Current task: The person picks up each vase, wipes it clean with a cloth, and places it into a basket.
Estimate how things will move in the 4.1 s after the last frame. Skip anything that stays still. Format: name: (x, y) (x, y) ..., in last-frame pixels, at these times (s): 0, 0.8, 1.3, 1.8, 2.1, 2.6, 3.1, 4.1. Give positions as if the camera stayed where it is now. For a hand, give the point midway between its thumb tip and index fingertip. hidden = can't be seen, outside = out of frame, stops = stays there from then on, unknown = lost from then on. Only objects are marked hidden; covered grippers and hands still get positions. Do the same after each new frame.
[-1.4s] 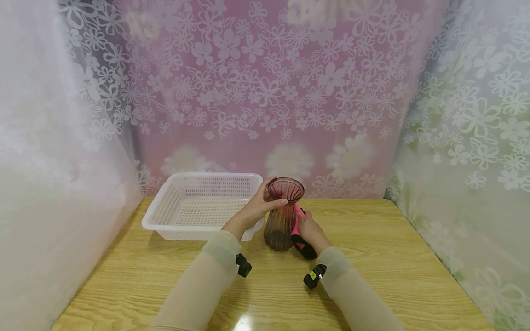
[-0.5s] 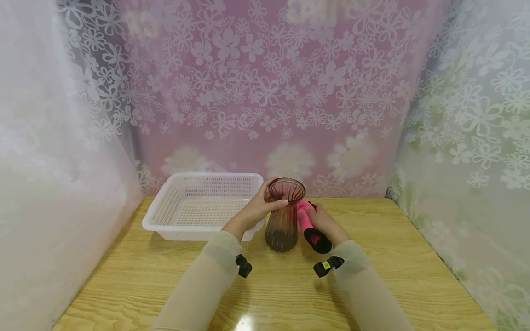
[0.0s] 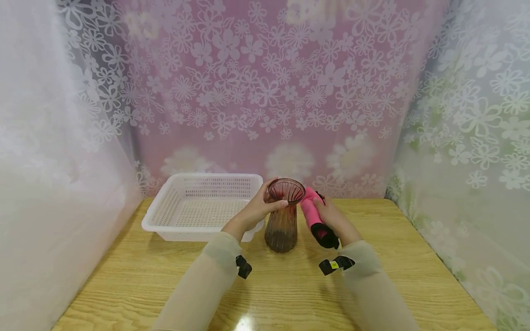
pink cloth with black trim: (316, 219) (319, 204) (319, 192) (312, 196) (307, 196) (304, 199) (301, 204) (300, 223)
right hand: (322, 196) (330, 179) (339, 173) (334, 183) (327, 184) (324, 185) (317, 187) (310, 200)

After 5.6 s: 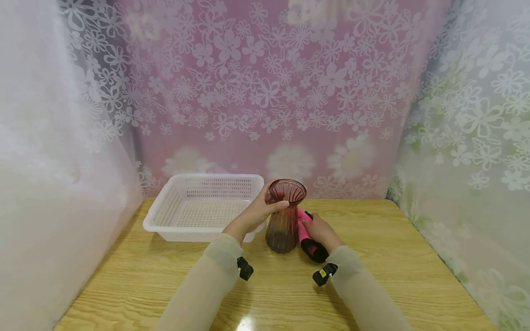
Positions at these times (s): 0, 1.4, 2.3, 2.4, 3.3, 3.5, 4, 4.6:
pink cloth with black trim: (309, 237) (318, 224) (346, 216) (347, 217) (372, 226) (372, 229) (370, 232) (369, 234)
right hand: (313, 217) (322, 203) (350, 196) (351, 197) (361, 214) (360, 217) (358, 222) (358, 224)

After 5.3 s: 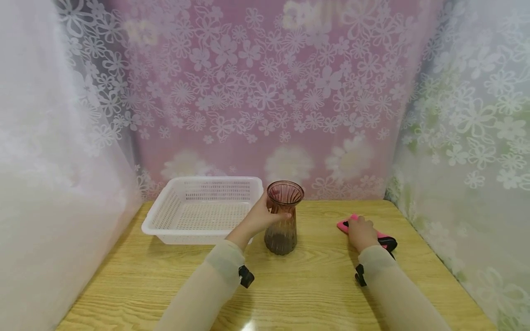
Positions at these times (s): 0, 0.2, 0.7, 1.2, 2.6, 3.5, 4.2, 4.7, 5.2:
ribbed purple glass vase: (282, 220) (283, 219) (283, 220) (282, 220) (252, 188) (226, 183) (208, 183) (200, 186) (198, 186)
left hand: (291, 200) (291, 202) (292, 205) (292, 207) (251, 179) (223, 176) (208, 177) (203, 180) (203, 181)
right hand: (356, 225) (356, 225) (356, 226) (357, 226) (358, 226) (342, 214) (314, 204) (294, 200) (274, 203)

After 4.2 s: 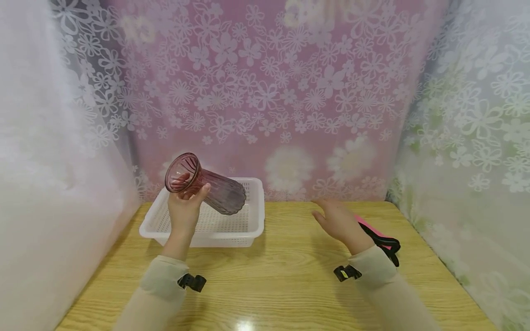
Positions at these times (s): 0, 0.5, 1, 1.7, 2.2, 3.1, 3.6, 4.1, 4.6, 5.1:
ribbed purple glass vase: (207, 186) (200, 188) (198, 188) (198, 187) (200, 189) (197, 194) (198, 200) (196, 207) (199, 211) (200, 212)
left hand: (207, 179) (202, 182) (202, 183) (208, 183) (211, 184) (217, 189) (220, 198) (221, 205) (224, 211) (225, 213)
right hand: (315, 206) (295, 203) (274, 205) (250, 209) (242, 217) (240, 222) (240, 222) unknown

